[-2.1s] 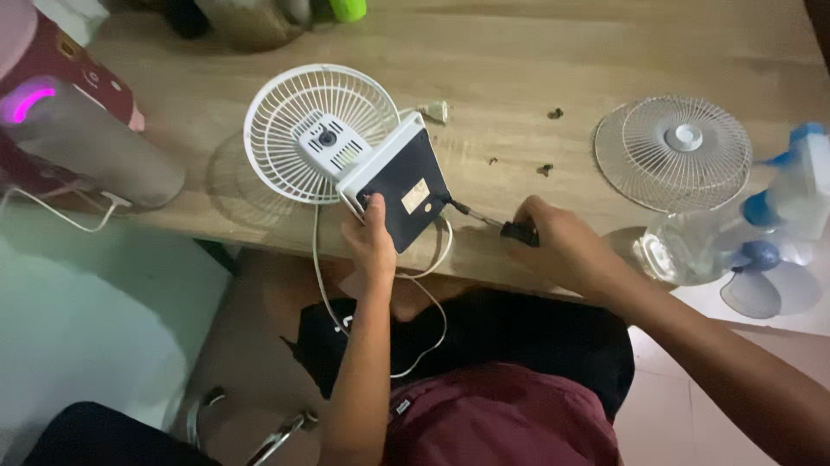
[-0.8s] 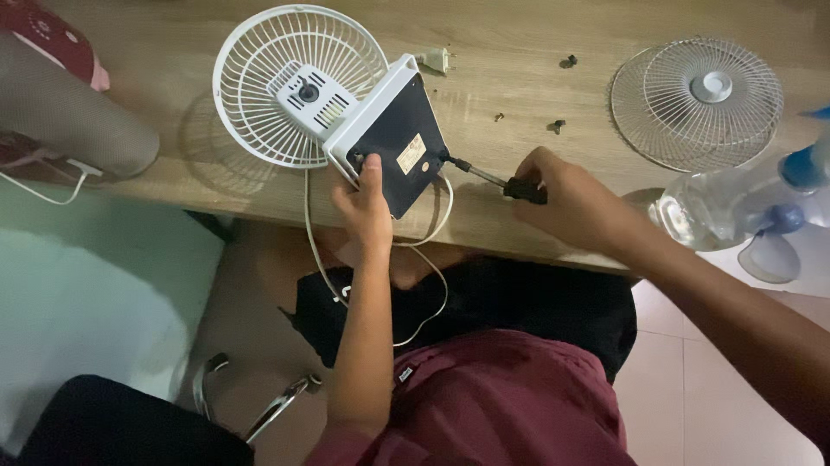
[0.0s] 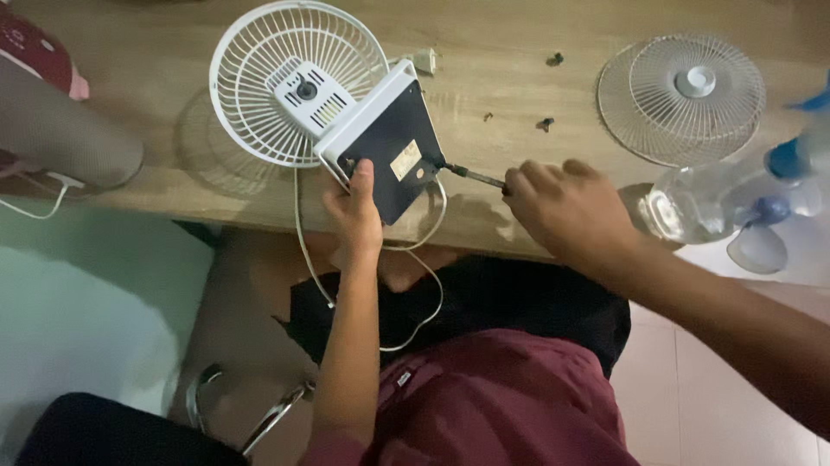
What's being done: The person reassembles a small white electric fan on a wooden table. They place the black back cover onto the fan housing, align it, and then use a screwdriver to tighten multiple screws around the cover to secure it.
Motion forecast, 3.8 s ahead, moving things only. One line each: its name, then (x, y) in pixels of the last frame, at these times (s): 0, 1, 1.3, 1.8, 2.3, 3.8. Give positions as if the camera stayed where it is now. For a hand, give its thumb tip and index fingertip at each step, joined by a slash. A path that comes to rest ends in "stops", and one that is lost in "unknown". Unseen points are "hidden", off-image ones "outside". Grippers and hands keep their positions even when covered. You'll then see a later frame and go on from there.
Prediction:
small white fan with black base cover: (341, 127) (343, 119) (340, 118) (342, 117) (351, 117) (366, 115)
black-handled screwdriver: (497, 184) (443, 196) (423, 195) (436, 193) (486, 156) (509, 165)
left hand: (365, 167)/(351, 147) (370, 163)/(344, 133) (368, 167)/(346, 139) (371, 165)/(353, 137) (425, 162)/(379, 128) (437, 159)/(399, 122)
right hand: (513, 209)/(518, 186) (468, 222)/(433, 177) (446, 225)/(414, 179) (453, 217)/(452, 176) (517, 182)/(522, 146) (532, 185)/(538, 161)

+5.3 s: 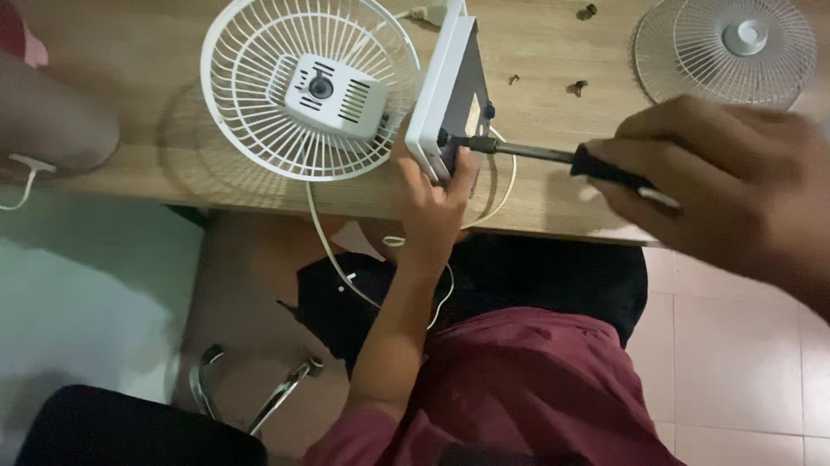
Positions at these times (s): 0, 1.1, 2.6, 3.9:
left hand: (471, 151)/(423, 122) (469, 154)/(429, 119) (479, 168)/(399, 111) (473, 172)/(416, 120)
right hand: (602, 188)/(607, 144) (606, 191)/(622, 142) (621, 183)/(630, 127) (588, 188)/(600, 152)

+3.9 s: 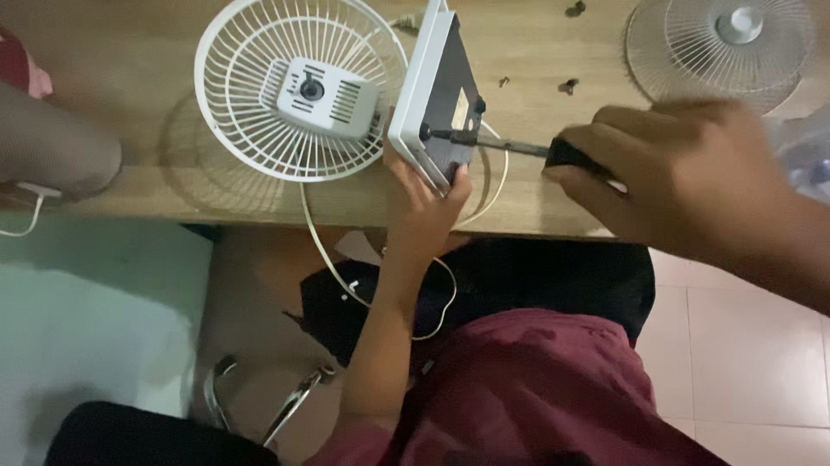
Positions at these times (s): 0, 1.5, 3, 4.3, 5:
black-handled screwdriver: (534, 150) (531, 153) (513, 147) (518, 148) (520, 151)
left hand: (461, 173)/(402, 126) (464, 179)/(391, 134) (449, 178)/(377, 140) (456, 178)/(390, 130) (456, 178)/(386, 130)
right hand: (567, 179)/(577, 143) (567, 192)/(573, 136) (551, 171)/(558, 131) (546, 181)/(560, 155) (532, 171)/(570, 152)

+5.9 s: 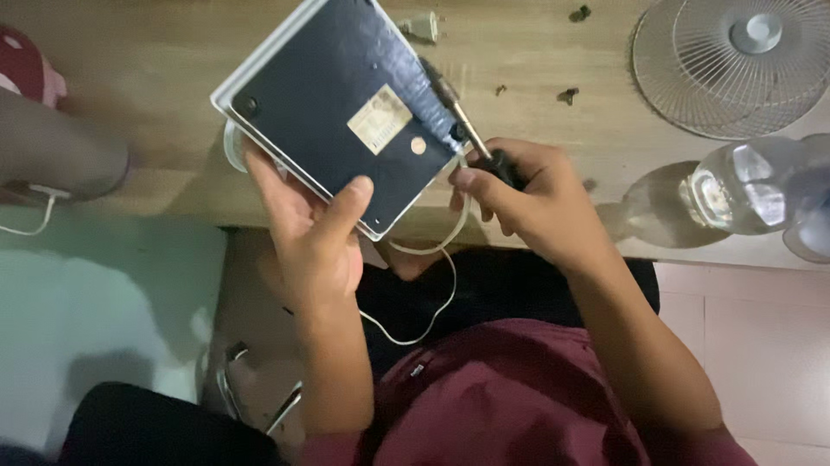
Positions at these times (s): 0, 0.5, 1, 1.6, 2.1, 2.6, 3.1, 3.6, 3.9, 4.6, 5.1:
small white fan with black base cover: (331, 110) (331, 123) (327, 115) (339, 120) (340, 124) (356, 129) (354, 130) (346, 122) (342, 129) (355, 147) (361, 145)
black-handled screwdriver: (477, 142) (500, 123) (506, 149) (540, 162) (578, 142) (525, 149) (516, 154) stops
small black rubber foot with screw: (568, 96) (568, 96) (568, 96) (568, 96) (568, 96) (568, 96) (547, 106) (527, 115) (516, 120) (383, 218) (391, 215)
left hand: (364, 191)/(263, 118) (339, 188)/(266, 106) (326, 183)/(270, 105) (337, 184)/(284, 109) (337, 191)/(289, 108) (400, 207)/(325, 158) (399, 209)/(342, 176) (383, 204)/(333, 173) (380, 202)/(336, 171) (390, 210)/(357, 177) (389, 208)/(360, 177)
right hand: (465, 178)/(466, 183) (474, 174)/(471, 177) (465, 149)/(479, 152) (468, 154)/(491, 178) (507, 138)/(495, 153) (527, 164)/(538, 142) (506, 121)/(508, 103) (551, 99)/(566, 87) (531, 128)/(530, 120) (403, 228)/(410, 211) (416, 216)/(415, 206)

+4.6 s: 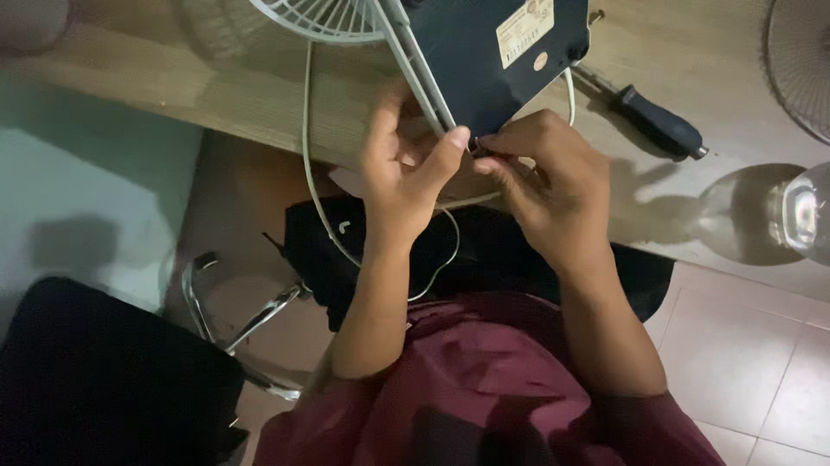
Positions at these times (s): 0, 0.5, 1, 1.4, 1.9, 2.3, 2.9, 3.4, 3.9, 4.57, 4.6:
small white fan with black base cover: (438, 32) (449, 32) (457, 26) (452, 18) (459, 26) (455, 21) (453, 24) (458, 28) (461, 30) (458, 21) (459, 23)
small black rubber foot with screw: (476, 145) (484, 150) (469, 177) (466, 184) (453, 174) (438, 167) (436, 159) (448, 151) stops
left hand: (459, 136)/(425, 78) (460, 133)/(430, 79) (463, 135)/(434, 72) (458, 129)/(429, 64) (461, 123)/(434, 62) (456, 124)/(428, 63) (459, 124)/(427, 66) (464, 127)/(432, 71) stops
right hand: (473, 165)/(492, 144) (490, 153)/(500, 139) (491, 161)/(493, 150) (479, 157)/(491, 141) (478, 144)/(480, 138) (479, 155)/(482, 134) (478, 149)/(493, 138) (476, 144)/(497, 139) (477, 141)/(488, 151) (476, 151)/(486, 151) (476, 149)/(486, 150)

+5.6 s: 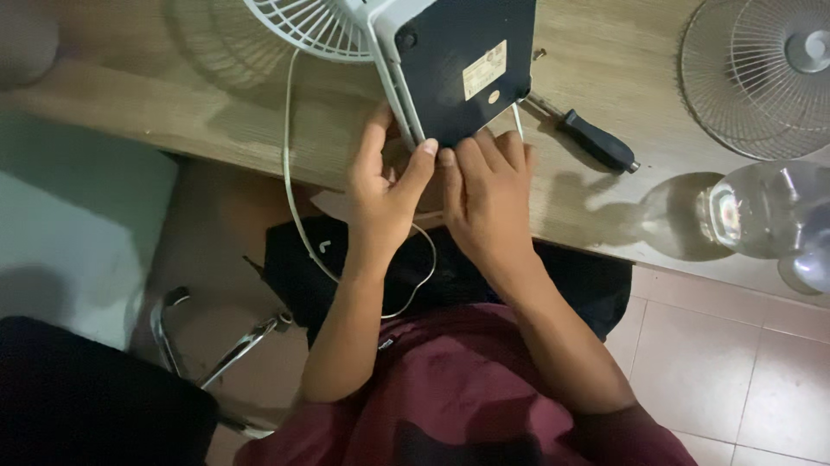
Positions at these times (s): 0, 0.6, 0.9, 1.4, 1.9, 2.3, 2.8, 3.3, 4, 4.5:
small white fan with black base cover: (418, 36) (400, 28) (424, 50) outside outside outside outside outside outside (399, 17)
small black rubber foot with screw: hidden hidden hidden (569, 37) (511, 31) (502, 26) (499, 41) (503, 25) (496, 24) (526, 5)
left hand: (432, 148)/(405, 95) (418, 154)/(389, 112) (421, 161)/(382, 122) (474, 82)/outside (479, 10)/outside (484, 16)/outside (482, 18)/outside (484, 22)/outside (477, 16)/outside (489, 22)/outside
right hand: (447, 160)/(456, 163) outside outside (553, 55)/(563, 32) (518, 49)/(533, 29) (500, 44)/(520, 41) (511, 52)/(513, 43) (512, 38)/(516, 33) (500, 40)/(509, 20) (535, 23)/outside

